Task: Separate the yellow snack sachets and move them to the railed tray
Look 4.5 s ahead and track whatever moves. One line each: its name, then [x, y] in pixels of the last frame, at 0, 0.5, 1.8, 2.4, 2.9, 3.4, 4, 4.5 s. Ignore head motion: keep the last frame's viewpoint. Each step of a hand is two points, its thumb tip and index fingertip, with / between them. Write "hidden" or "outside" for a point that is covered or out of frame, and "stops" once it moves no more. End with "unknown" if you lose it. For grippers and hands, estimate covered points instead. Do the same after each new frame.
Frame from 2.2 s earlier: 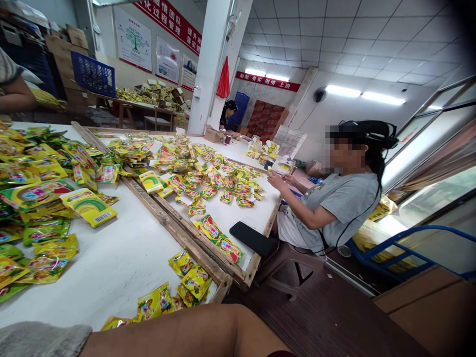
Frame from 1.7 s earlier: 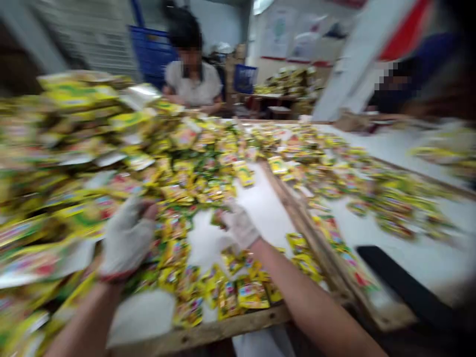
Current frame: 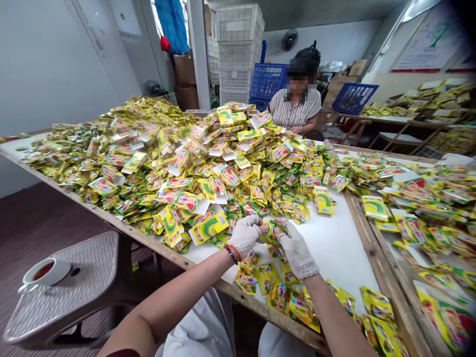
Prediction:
yellow watermelon-print snack box: [209, 227] [210, 229] [248, 240] [256, 242] [264, 251] [267, 251] [272, 253] [443, 233]
bunch of yellow snack sachets: [272, 231] [278, 233] [281, 229] [274, 243] [275, 248] hidden hidden hidden
left hand: [272, 227]/[264, 228] [210, 220]/[224, 222] [250, 249]/[246, 227] [254, 255]/[253, 235] [259, 261]/[262, 239] [258, 261]/[263, 237] [272, 257]/[264, 244] [232, 222]/[237, 218]
right hand: [274, 228]/[273, 222] [278, 229]/[279, 227] [284, 224]/[283, 222] [274, 238]/[274, 241] [276, 243]/[272, 244] [281, 252]/[278, 249] [279, 257]/[276, 262] [425, 263]/[385, 246]

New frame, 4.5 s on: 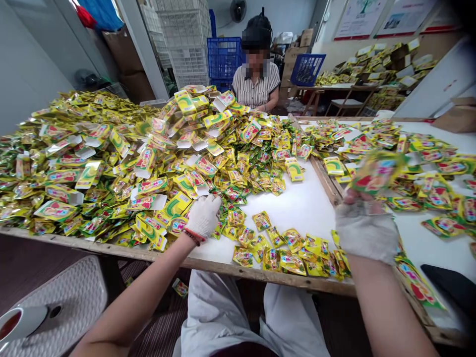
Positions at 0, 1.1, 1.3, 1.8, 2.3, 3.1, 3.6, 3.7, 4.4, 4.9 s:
yellow watermelon-print snack box: [178, 226] [178, 226] [178, 226] [216, 229] [247, 238] [255, 237] [256, 242] [254, 237] hidden hidden
bunch of yellow snack sachets: hidden [256, 229] [250, 234] [255, 228] [263, 238] hidden hidden hidden hidden hidden
left hand: [217, 211]/[222, 206] [254, 231]/[246, 227] [242, 237]/[245, 224] [212, 241]/[216, 220] [236, 246]/[245, 227] [245, 247]/[251, 227] [258, 250]/[256, 237] [258, 244]/[255, 241] [215, 231]/[220, 224] [219, 237]/[219, 224]
right hand: [368, 200]/[342, 195] [255, 230]/[258, 227] [251, 233]/[247, 227] [256, 226]/[255, 220] [261, 234]/[259, 235] [266, 233]/[263, 238] [261, 241]/[265, 252] [262, 239]/[264, 246] [250, 212]/[247, 210] [250, 226]/[254, 222]

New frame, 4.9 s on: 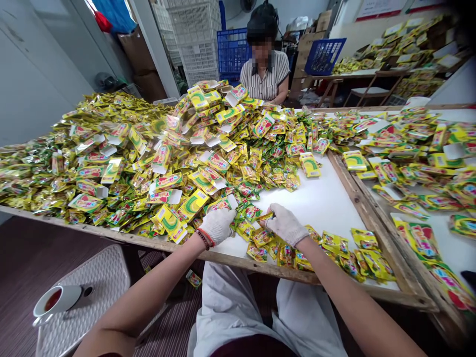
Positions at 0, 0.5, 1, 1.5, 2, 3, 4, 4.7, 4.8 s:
yellow watermelon-print snack box: [220, 205] [220, 205] [220, 205] [225, 207] [257, 230] [268, 232] hidden hidden hidden
bunch of yellow snack sachets: [265, 219] [268, 224] [264, 223] [273, 220] [276, 227] hidden hidden hidden hidden
left hand: [233, 231]/[232, 218] [247, 214]/[242, 216] [266, 224]/[260, 221] [222, 216]/[220, 201] [251, 239]/[255, 219] [262, 242]/[265, 219] [212, 231]/[215, 221] [245, 222]/[242, 224] [251, 223]/[247, 225]
right hand: [263, 221]/[268, 217] [271, 219]/[271, 223] [270, 217]/[269, 211] [273, 218]/[273, 214] [272, 223]/[271, 223] [272, 234]/[268, 240] [338, 199]/[330, 195] [266, 233]/[269, 229] [263, 232]/[266, 226]

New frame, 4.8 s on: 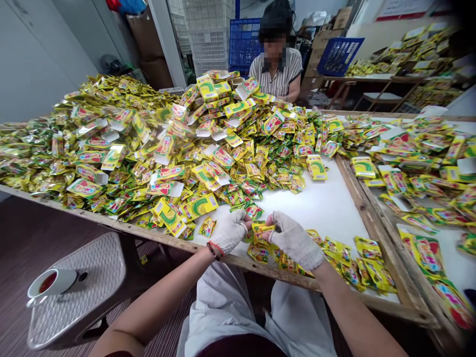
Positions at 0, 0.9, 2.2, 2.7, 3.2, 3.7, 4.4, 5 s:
yellow watermelon-print snack box: [201, 205] [204, 203] [268, 234] [274, 237] [292, 253] outside hidden hidden
bunch of yellow snack sachets: [262, 231] [268, 226] [285, 228] hidden hidden hidden hidden hidden
bunch of yellow snack sachets: hidden hidden hidden hidden hidden hidden [340, 244] [292, 236]
left hand: [253, 222]/[249, 224] [213, 208]/[214, 188] [260, 247]/[264, 225] [262, 246]/[270, 224] [288, 262]/[286, 247] [251, 213]/[249, 211] [276, 224]/[264, 212] [289, 235]/[279, 226]
right hand: [266, 233]/[269, 226] [270, 226]/[269, 216] [282, 225]/[278, 222] [288, 233]/[283, 235] [288, 253]/[289, 264] [420, 233]/[391, 224] [338, 247]/[335, 240] [298, 235]/[296, 236]

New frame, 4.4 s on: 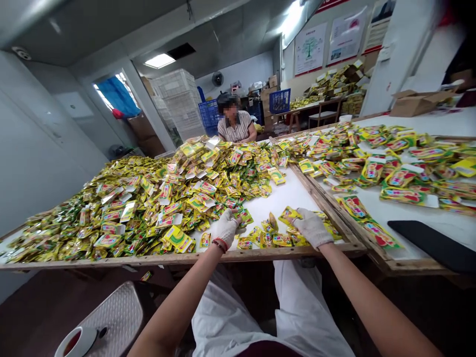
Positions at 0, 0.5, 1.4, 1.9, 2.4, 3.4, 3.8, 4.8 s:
yellow watermelon-print snack box: hidden hidden hidden hidden [242, 218] [249, 226] stops
bunch of yellow snack sachets: [290, 217] [258, 221] [254, 220] [256, 212] [260, 212] [260, 221] hidden hidden
left hand: [244, 216]/[238, 213] [252, 219]/[248, 218] unknown
right hand: [288, 219]/[288, 216] [261, 219]/[262, 222] [255, 221]/[255, 216] [251, 215]/[256, 209] [258, 211]/[260, 213] [259, 220]/[262, 220] [258, 219]/[255, 219] [248, 223]/[249, 231]

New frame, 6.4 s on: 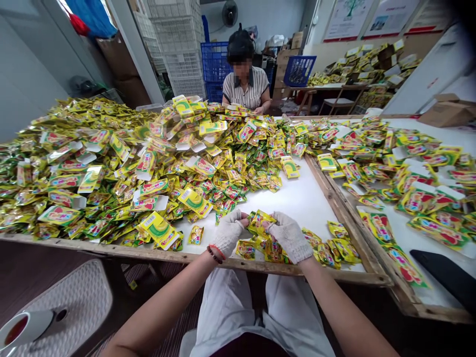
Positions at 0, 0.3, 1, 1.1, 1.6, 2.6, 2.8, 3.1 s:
yellow watermelon-print snack box: [195, 201] [195, 201] [198, 222] [218, 231] [230, 229] [249, 228] [255, 232] [251, 230]
left hand: [251, 220]/[249, 220] [256, 224]/[248, 221] [209, 213]/[211, 207] [225, 233]/[220, 221] [234, 240]/[229, 219] [243, 237]/[246, 221] [251, 240]/[253, 222] [254, 230]/[247, 228]
right hand: [263, 221]/[267, 225] [261, 221]/[265, 217] [265, 222]/[264, 216] [266, 223]/[264, 217] [255, 221]/[253, 217] [260, 229]/[255, 224] [254, 234]/[248, 235] [259, 229]/[258, 236]

